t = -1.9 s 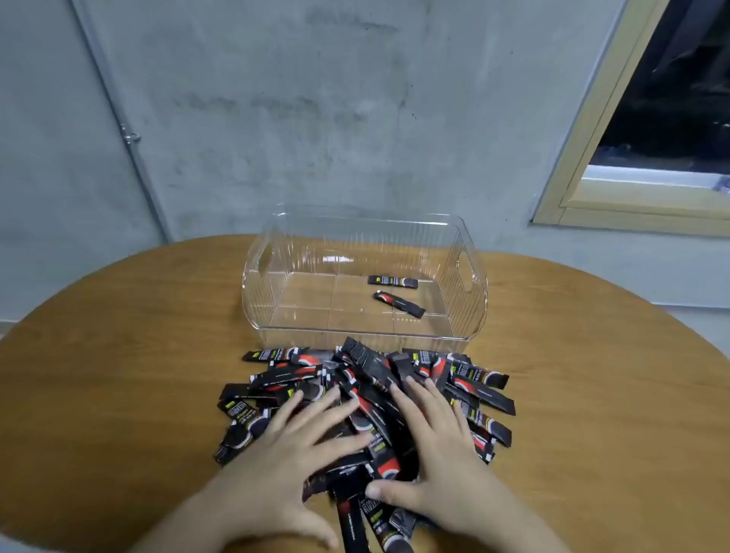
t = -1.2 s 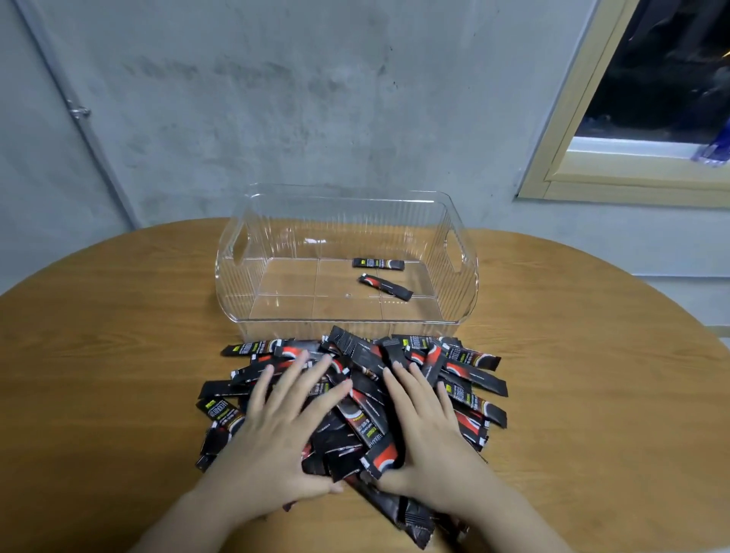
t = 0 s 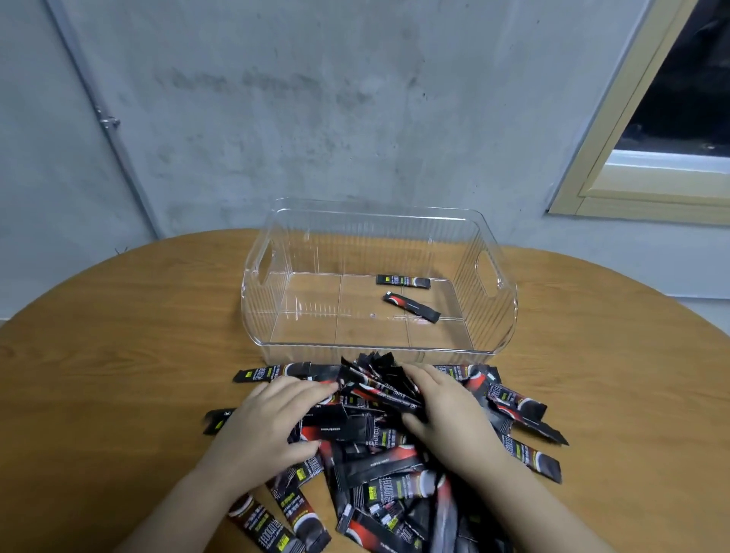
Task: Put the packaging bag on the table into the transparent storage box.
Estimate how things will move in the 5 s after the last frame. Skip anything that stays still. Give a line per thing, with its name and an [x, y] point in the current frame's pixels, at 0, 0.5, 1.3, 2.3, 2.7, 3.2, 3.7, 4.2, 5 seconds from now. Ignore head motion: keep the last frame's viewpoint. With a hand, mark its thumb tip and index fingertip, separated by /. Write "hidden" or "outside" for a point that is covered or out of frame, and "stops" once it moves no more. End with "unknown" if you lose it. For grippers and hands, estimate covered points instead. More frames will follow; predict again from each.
bunch of black coffee sachets: [386, 385] [413, 307] [388, 314] [388, 314] hidden hidden hidden hidden hidden
bunch of black coffee sachets: [310, 399] [311, 365] [317, 310] [317, 310] hidden hidden hidden hidden hidden
bunch of black coffee sachets: hidden hidden [417, 395] [414, 363] [396, 247] [399, 311] stops
bunch of black coffee sachets: hidden hidden [325, 392] [330, 383] [346, 274] [327, 302] stops
left hand: [318, 447]/[337, 385] [325, 370]/[340, 348] [351, 393]/[358, 353] [311, 402]/[350, 358] [340, 285]/[356, 240] [348, 372]/[362, 332] [287, 509]/[318, 446] [337, 475]/[338, 406] [385, 536]/[387, 429]
right hand: [399, 407]/[390, 350] [424, 337]/[412, 329] [426, 447]/[432, 358] [433, 390]/[416, 348] [407, 277]/[403, 241] [424, 382]/[428, 328] [517, 523]/[500, 444] [485, 489]/[446, 417] [422, 539]/[422, 431]

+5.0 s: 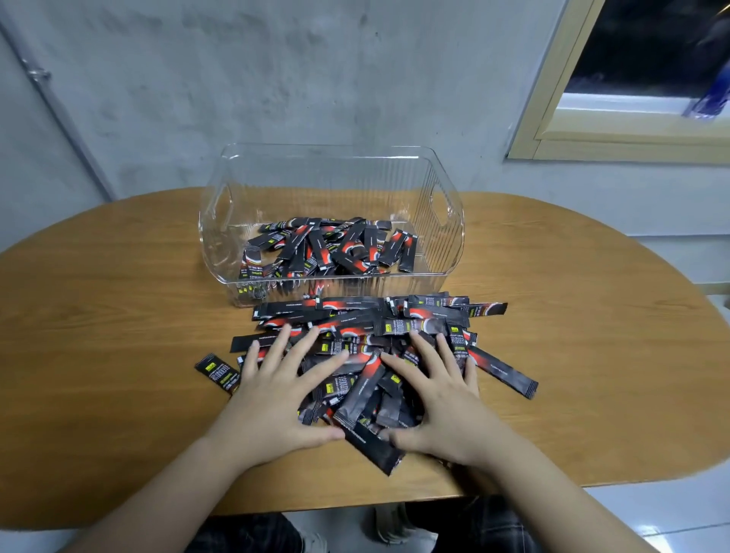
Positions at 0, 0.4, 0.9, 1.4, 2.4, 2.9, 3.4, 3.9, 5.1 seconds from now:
bunch of black coffee sachets: [356, 376] [352, 362] [359, 351] [336, 237] [330, 247] [330, 247] [330, 247] [330, 247] hidden
bunch of black coffee sachets: hidden hidden hidden [351, 338] [351, 338] [328, 340] [323, 332] [326, 314] [333, 248]
left hand: [346, 431]/[346, 346] [315, 380]/[332, 342] [306, 358]/[335, 340] [275, 240]/[299, 220] [329, 432]/[346, 334] [283, 393]/[270, 309] [303, 356]/[294, 296] [289, 335]/[299, 290] [293, 340]/[298, 319]
right hand: [382, 434]/[380, 347] [385, 407]/[385, 350] [427, 384]/[398, 342] [391, 243]/[371, 212] [388, 409]/[399, 314] [357, 412]/[358, 313] [340, 352]/[349, 292] [383, 320]/[355, 284] [437, 317]/[447, 293]

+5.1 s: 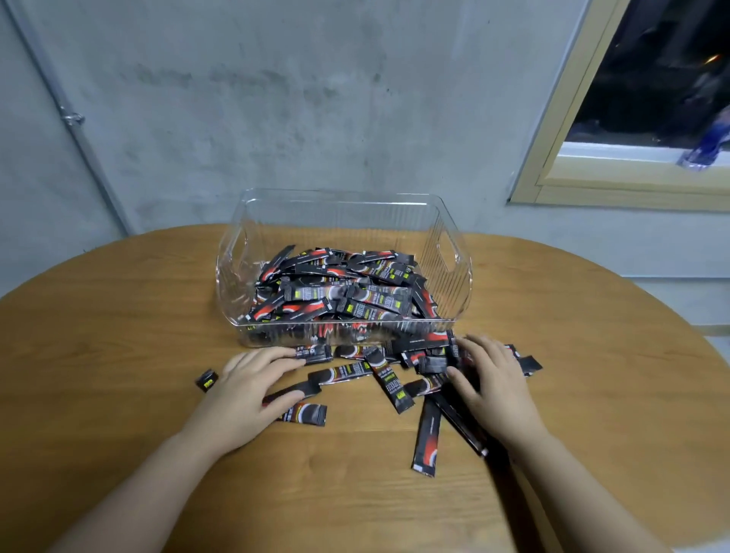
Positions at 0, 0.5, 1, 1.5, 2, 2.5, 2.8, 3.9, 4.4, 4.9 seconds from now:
bunch of black coffee sachets: [382, 374] [376, 380] [377, 384] [377, 391] [377, 404] [356, 387] [348, 382] [349, 354] [351, 239] [344, 272]
left hand: [302, 387]/[306, 362] [347, 410]/[332, 350] [330, 411]/[327, 357] [357, 478]/[372, 400] [383, 461]/[373, 436] [334, 465]/[334, 366] [325, 440]/[323, 351] [313, 384]/[307, 363] [333, 252]/[326, 225] [316, 325]/[319, 306]
right hand: [445, 364]/[455, 339] [417, 382]/[433, 352] [447, 363]/[462, 336] [407, 414]/[428, 354] [401, 433]/[404, 398] [400, 442]/[403, 350] [392, 429]/[390, 337] [394, 361]/[393, 322] [380, 251]/[390, 217] [406, 343]/[404, 323]

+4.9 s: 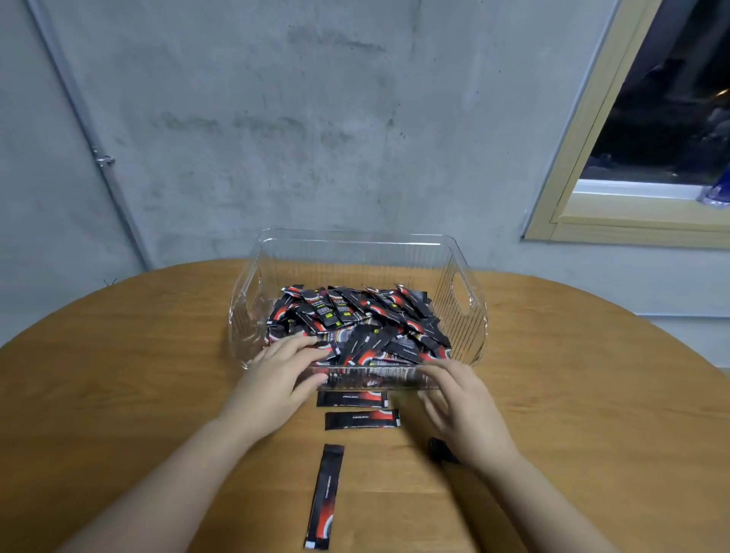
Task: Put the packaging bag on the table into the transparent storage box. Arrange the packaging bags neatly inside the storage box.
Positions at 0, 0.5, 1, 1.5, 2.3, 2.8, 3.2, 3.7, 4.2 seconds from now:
clear plastic storage box: [357, 312] [357, 312] [357, 312] [357, 312] [359, 328] [359, 391] [355, 403] stops
black and red coffee sachet: [325, 496] [338, 473] [356, 425] [359, 427] hidden hidden hidden hidden hidden
black and red coffee sachet: [352, 399] [352, 399] [363, 413] [362, 420] hidden hidden hidden hidden hidden
black and red coffee sachet: [447, 453] [454, 467] [455, 451] [463, 417] [461, 420] hidden hidden hidden hidden
left hand: [326, 375]/[330, 352] [356, 475]/[350, 448] [368, 424]/[367, 387] [365, 426]/[367, 407] [324, 368]/[317, 324] [326, 458]/[282, 378] [310, 431]/[299, 379] [268, 407]/[277, 363] [278, 409]/[292, 372]
right hand: [419, 394]/[418, 372] [441, 441]/[456, 447] [437, 443]/[453, 443] [457, 425]/[459, 404] [452, 416]/[451, 390] [328, 450]/[332, 395] [380, 402]/[429, 347] [399, 396]/[391, 369] [309, 476]/[316, 379]

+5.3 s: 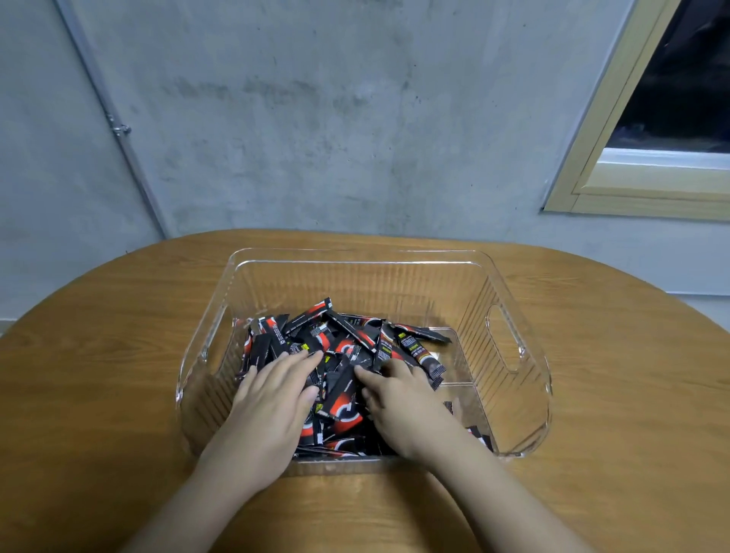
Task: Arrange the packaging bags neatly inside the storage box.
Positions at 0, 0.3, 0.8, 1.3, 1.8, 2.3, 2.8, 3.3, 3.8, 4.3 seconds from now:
left hand: [313, 387]/[322, 343] [342, 431]/[355, 402] [334, 403]/[328, 397] [277, 388]/[303, 357] [232, 381]/[273, 351] [310, 389]/[317, 348] [302, 379]/[309, 336] [296, 379]/[290, 330] [299, 381]/[312, 354] [299, 381]/[314, 350]
right hand: [363, 382]/[353, 358] [362, 386]/[335, 372] [368, 401]/[366, 376] [364, 400]/[351, 366] [329, 412]/[332, 406] [407, 344]/[432, 319] [345, 327]/[348, 321] [316, 336]/[310, 320] [333, 342]/[322, 322] [371, 351]/[369, 363]

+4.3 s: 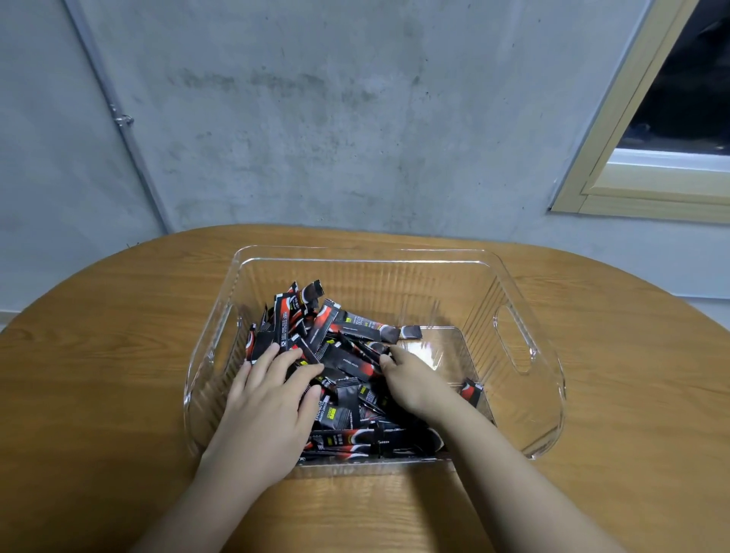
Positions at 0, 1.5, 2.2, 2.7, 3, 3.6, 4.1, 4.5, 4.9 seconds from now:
left hand: [311, 384]/[324, 351] [389, 349]/[390, 360] [406, 416]/[406, 411] [405, 407]/[400, 411] [428, 440]/[410, 401] [447, 421]/[422, 405] [412, 410]/[414, 400] stops
right hand: [380, 353]/[377, 364] [437, 402]/[434, 361] [467, 434]/[449, 405] [434, 456]/[432, 453] [432, 449]/[425, 452] [431, 511]/[434, 500] [414, 503]/[426, 489] [464, 524]/[464, 513] [397, 517]/[439, 510]

